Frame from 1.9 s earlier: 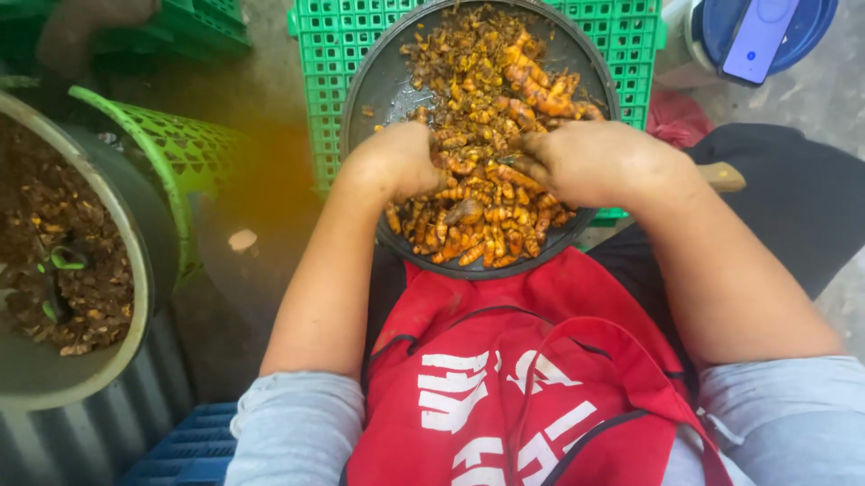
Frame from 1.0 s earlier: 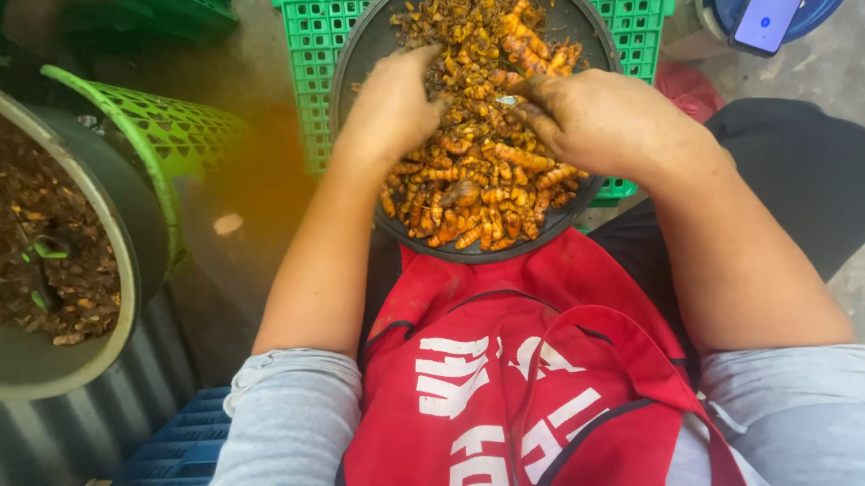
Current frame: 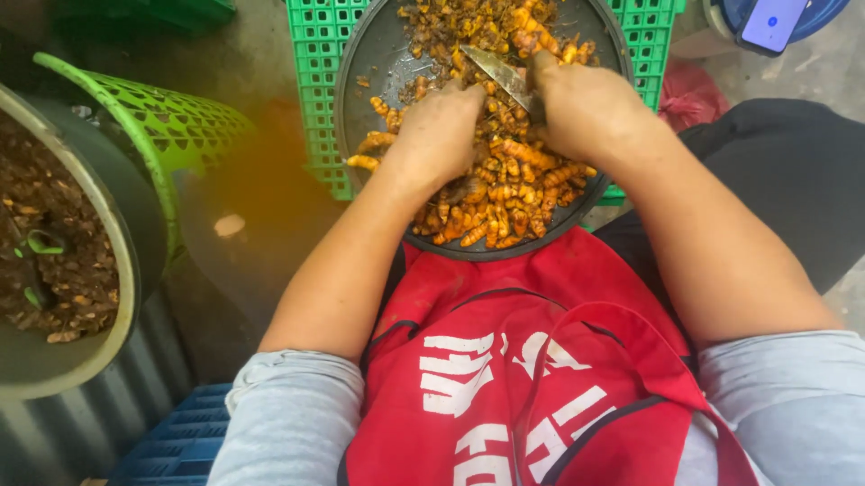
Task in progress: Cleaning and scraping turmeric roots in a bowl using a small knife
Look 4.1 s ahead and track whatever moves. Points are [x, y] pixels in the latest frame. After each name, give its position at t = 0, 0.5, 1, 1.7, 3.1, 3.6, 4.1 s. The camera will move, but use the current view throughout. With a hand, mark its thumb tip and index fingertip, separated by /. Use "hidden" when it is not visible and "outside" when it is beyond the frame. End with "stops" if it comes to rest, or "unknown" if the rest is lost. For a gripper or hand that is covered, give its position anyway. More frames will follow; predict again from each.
small knife with wooden handle: [516, 84] [538, 55] [536, 51] [521, 49] [526, 50] [524, 71] [522, 67]
knobby orange turmeric root: hidden hidden hidden [503, 67] [505, 61] [499, 43] [498, 54]
left hand: [467, 150]/[474, 116] [445, 152]/[459, 130] [414, 129]/[470, 67] [494, 48]/[512, 11] [489, 36]/[494, 14] [484, 30]/[479, 7] [488, 35]/[494, 11]
right hand: [536, 134]/[546, 72] [560, 89]/[563, 85] [534, 86]/[543, 55] [483, 100]/[550, 64] [481, 103]/[551, 70] [492, 80]/[548, 82] [484, 91]/[541, 72]

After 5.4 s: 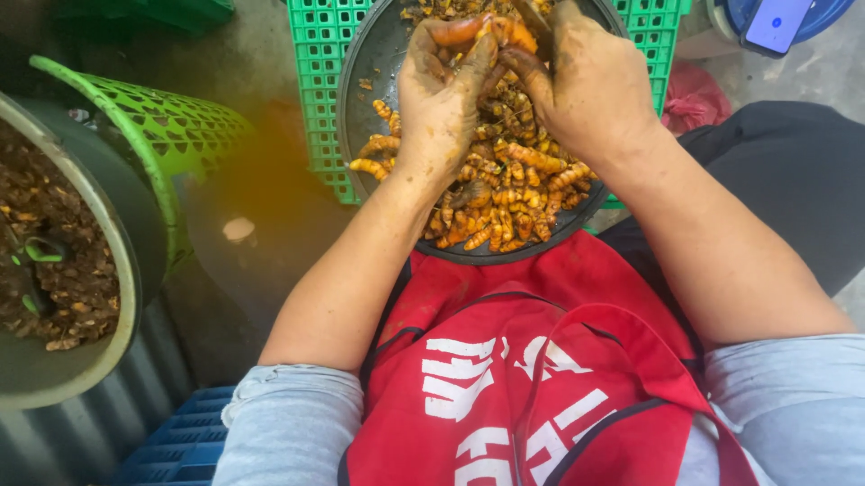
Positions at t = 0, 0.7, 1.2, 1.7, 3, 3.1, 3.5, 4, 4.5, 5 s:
small knife with wooden handle: [537, 24] [546, 27] [543, 31] [551, 33] [530, 37] [518, 37] [516, 29] [509, 48] [521, 24] [544, 18]
knobby orange turmeric root: [507, 32] [506, 24] [507, 31] [503, 30] [484, 41] [485, 44] [503, 37] [497, 38] [503, 50] [518, 39]
left hand: [486, 41]/[471, 36] [494, 36]/[475, 31] [496, 41]/[480, 40] [487, 27]/[475, 12] [474, 26]/[471, 5] [475, 42]/[469, 4] [491, 47]/[492, 1] [483, 45]/[485, 5] [497, 51]/[499, 14] [508, 49]/[511, 13]
right hand: [507, 52]/[556, 31] [520, 50]/[542, 26] [518, 52]/[539, 41] [523, 54]/[526, 47] [540, 50]/[522, 6] [533, 64]/[538, 5] [526, 54]/[520, 6] [520, 73]/[517, 1] [532, 54]/[536, 2] [562, 35]/[545, 21]

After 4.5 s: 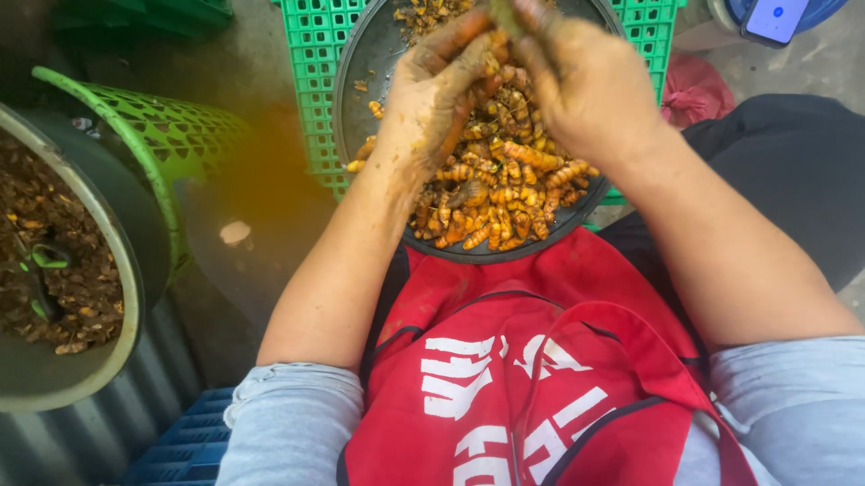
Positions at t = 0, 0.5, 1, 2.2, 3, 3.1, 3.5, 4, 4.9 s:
small knife with wooden handle: [511, 23] [533, 16] [525, 45] [526, 34] [528, 33] [544, 28] [538, 24] [543, 32] [537, 31]
knobby orange turmeric root: [495, 49] [508, 38] [514, 34] [514, 30] [508, 39] [505, 46] [504, 48] [501, 49] [504, 36]
left hand: [488, 50]/[490, 12] [498, 49]/[501, 11] [498, 59]/[506, 29] [495, 57]/[501, 31] [512, 77]/[503, 28] [515, 77]/[507, 19] [518, 80]/[507, 24] [518, 79]/[503, 21] [499, 49]/[499, 21]
right hand: [523, 53]/outside [551, 32]/[535, 19] [518, 62]/[553, 61] [512, 52]/[550, 48] [518, 48]/[550, 50] [523, 48]/[545, 27] [525, 48]/[554, 44] [524, 50]/[565, 51] [517, 59]/[558, 50]

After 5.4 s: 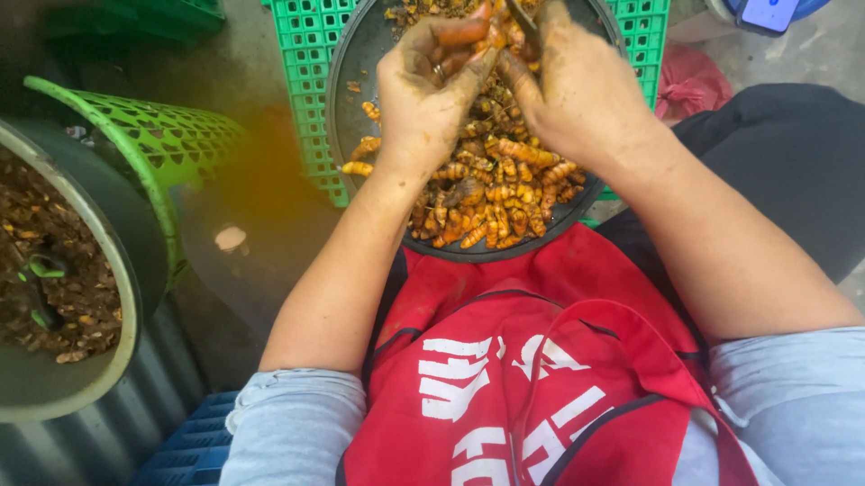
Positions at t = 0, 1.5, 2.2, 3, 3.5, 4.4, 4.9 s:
small knife with wooden handle: [526, 24] [503, 60] [507, 39] [522, 28] [538, 21] [525, 31] [536, 23]
knobby orange turmeric root: [495, 32] [503, 22] [502, 21] [489, 38] [500, 31] [493, 51] [493, 36]
left hand: [492, 53]/[478, 35] [478, 59]/[465, 44] [484, 57]/[458, 10] [476, 43]/outside [504, 61]/[502, 13] [506, 81]/[494, 29] [504, 70]/[492, 10]
right hand: [509, 61]/[536, 31] [486, 81]/[510, 111] [499, 55]/[528, 52] [502, 44]/[489, 30] [522, 33]/[538, 33] [502, 45]/[512, 82] [525, 42]/[524, 37]

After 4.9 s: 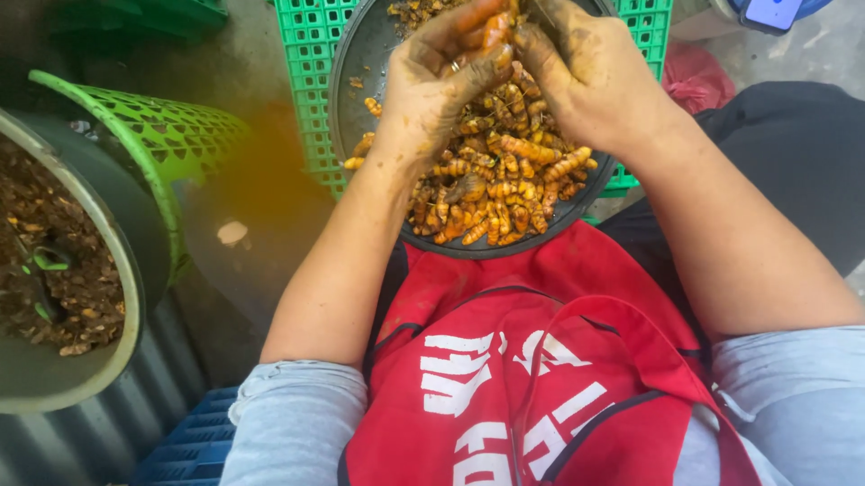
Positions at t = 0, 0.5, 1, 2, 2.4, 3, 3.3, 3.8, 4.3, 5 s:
small knife with wooden handle: [539, 19] [489, 53] [469, 45] [450, 60] [470, 51] [499, 83] [578, 43] [537, 75] [529, 82] [527, 93]
knobby orange turmeric root: [496, 32] [460, 53] [436, 45] [436, 51] [434, 51] hidden hidden hidden hidden hidden
knobby orange turmeric root: hidden hidden hidden hidden hidden hidden hidden [499, 81] [483, 63] [498, 75]
left hand: [508, 66]/[495, 6] [410, 6]/[487, 22] outside [377, 2]/[447, 7] [378, 5]/outside [415, 10]/[477, 1] [473, 66]/[453, 16] [492, 123]/[485, 38] [480, 93]/[483, 26] [492, 87]/[500, 39]
right hand: [528, 38]/[527, 33] [463, 74]/[457, 59] [445, 66]/[461, 85] [452, 86]/[469, 58] [471, 77]/[483, 73] [488, 109]/[496, 91] [576, 62]/[566, 31] [500, 139]/[521, 34] [517, 108]/[516, 37] [501, 115]/[551, 109]

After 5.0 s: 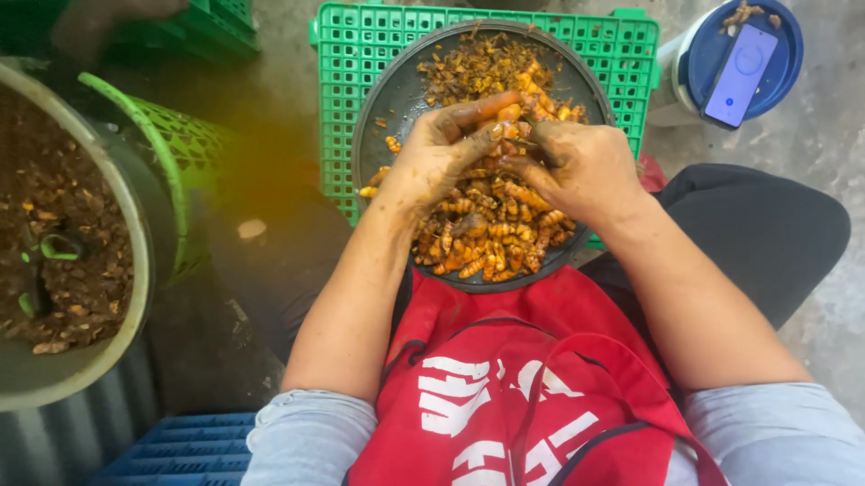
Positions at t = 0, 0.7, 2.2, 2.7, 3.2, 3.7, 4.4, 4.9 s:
small knife with wooden handle: [530, 144] [527, 152] [549, 120] [527, 33] [522, 63] [517, 91] [537, 110] [528, 74]
knobby orange turmeric root: [510, 126] [509, 130] [506, 105] [499, 29] [506, 53] [504, 65] [506, 78] [514, 76]
left hand: [505, 134]/[513, 98] [502, 135]/[515, 106] [505, 94]/[509, 83] [500, 32]/[502, 4] [500, 53]/[503, 42] [499, 54]/[500, 46] [494, 79]/[508, 50] [506, 90]/[510, 49]
right hand: [507, 160]/[549, 159] [506, 169]/[541, 160] [505, 130]/[552, 130] [494, 59]/[541, 38] [492, 99]/[547, 62] [503, 109]/[544, 88] [504, 122]/[548, 98] [505, 113]/[555, 77]

